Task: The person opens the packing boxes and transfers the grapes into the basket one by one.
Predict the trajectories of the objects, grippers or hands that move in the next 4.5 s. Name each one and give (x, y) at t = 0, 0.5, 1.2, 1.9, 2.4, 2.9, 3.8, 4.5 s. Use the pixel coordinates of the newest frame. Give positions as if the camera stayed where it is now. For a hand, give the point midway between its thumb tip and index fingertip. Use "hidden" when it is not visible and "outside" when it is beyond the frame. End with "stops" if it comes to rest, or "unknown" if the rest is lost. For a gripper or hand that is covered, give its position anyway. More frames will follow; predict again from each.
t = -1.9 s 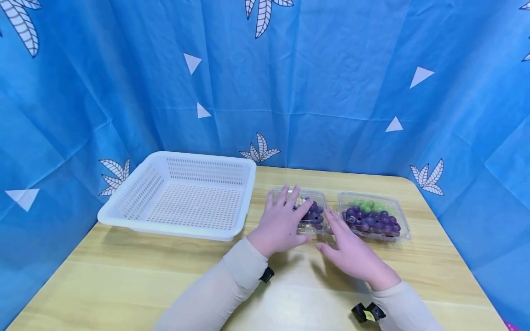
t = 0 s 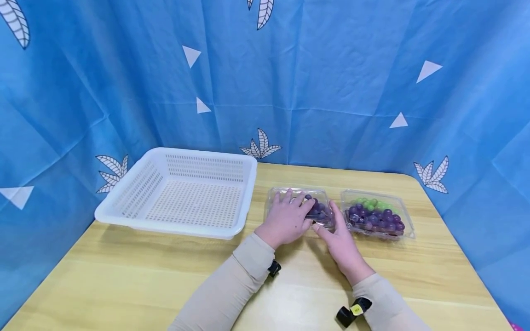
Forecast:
left hand: (311, 210) (311, 211) (311, 209) (310, 214) (300, 211) (291, 209) (291, 206) (296, 191)

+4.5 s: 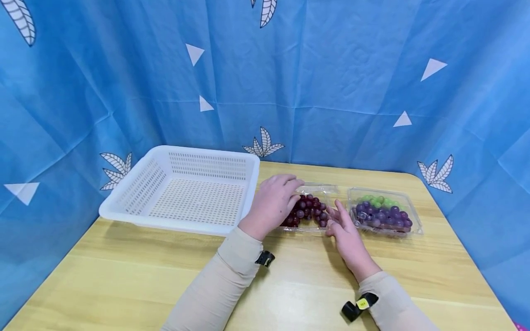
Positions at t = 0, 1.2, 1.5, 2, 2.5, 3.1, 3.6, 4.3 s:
dark red grape bunch: (304, 211) (304, 211) (304, 211) (306, 211) (305, 212) (305, 213) (307, 206) (297, 180)
left hand: (298, 189) (302, 195) (305, 202) (307, 207) (305, 211) (301, 208) (304, 196) (287, 169)

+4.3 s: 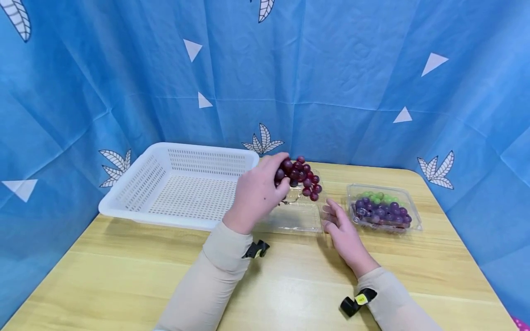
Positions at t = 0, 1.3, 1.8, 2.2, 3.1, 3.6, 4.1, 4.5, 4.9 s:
dark red grape bunch: (296, 177) (231, 164) (232, 186) (231, 199) (229, 201) (230, 200) stops
left hand: (285, 166) (224, 151) (229, 178) (232, 195) (235, 189) (236, 183) (237, 176) (243, 164) (277, 167)

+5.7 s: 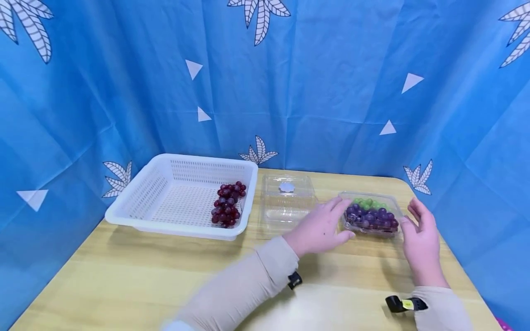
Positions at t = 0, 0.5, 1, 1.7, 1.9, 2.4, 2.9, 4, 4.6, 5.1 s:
plain clear clamshell box: (370, 215) (370, 215) (367, 212) (358, 214) (358, 214) (353, 215) stops
dark red grape bunch: (371, 220) (371, 220) (367, 216) (358, 218) (358, 218) (352, 218) stops
green grape bunch: (367, 204) (367, 204) (363, 202) (354, 204) (354, 204) (353, 205) (353, 202) (355, 204) stops
left hand: (352, 215) (364, 224) (342, 213) (335, 216) (334, 216) (330, 212) stops
right hand: (408, 207) (407, 216) (391, 216) (379, 219) (380, 219) (373, 221) stops

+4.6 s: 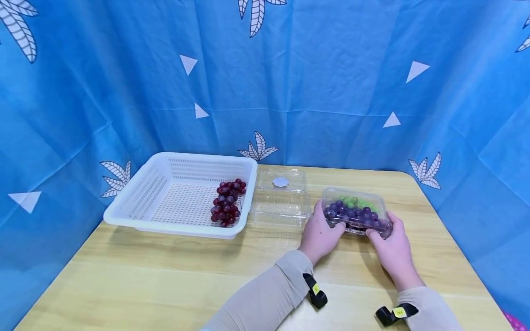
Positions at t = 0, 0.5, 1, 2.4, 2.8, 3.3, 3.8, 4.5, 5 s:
dark red grape bunch: (354, 216) (353, 215) (354, 229) (357, 225) (358, 226) (362, 224) (365, 226) (362, 205) (357, 163)
green grape bunch: (356, 203) (357, 205) (363, 218) (356, 214) stops
left hand: (330, 210) (329, 208) (329, 214) (351, 221) (357, 225) (363, 226) (363, 229) (362, 203) (354, 153)

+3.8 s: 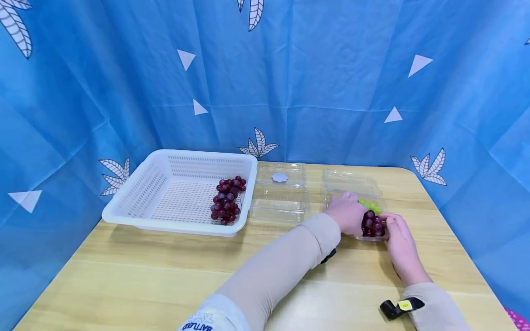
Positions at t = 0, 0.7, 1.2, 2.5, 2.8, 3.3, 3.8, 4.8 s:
dark red grape bunch: (367, 223) (365, 202) (360, 160) (206, 166) (197, 173) (200, 177) (198, 200) (197, 200)
left hand: (365, 226) (364, 200) (356, 149) (204, 162) (195, 175) (199, 174) (200, 194) (271, 160)

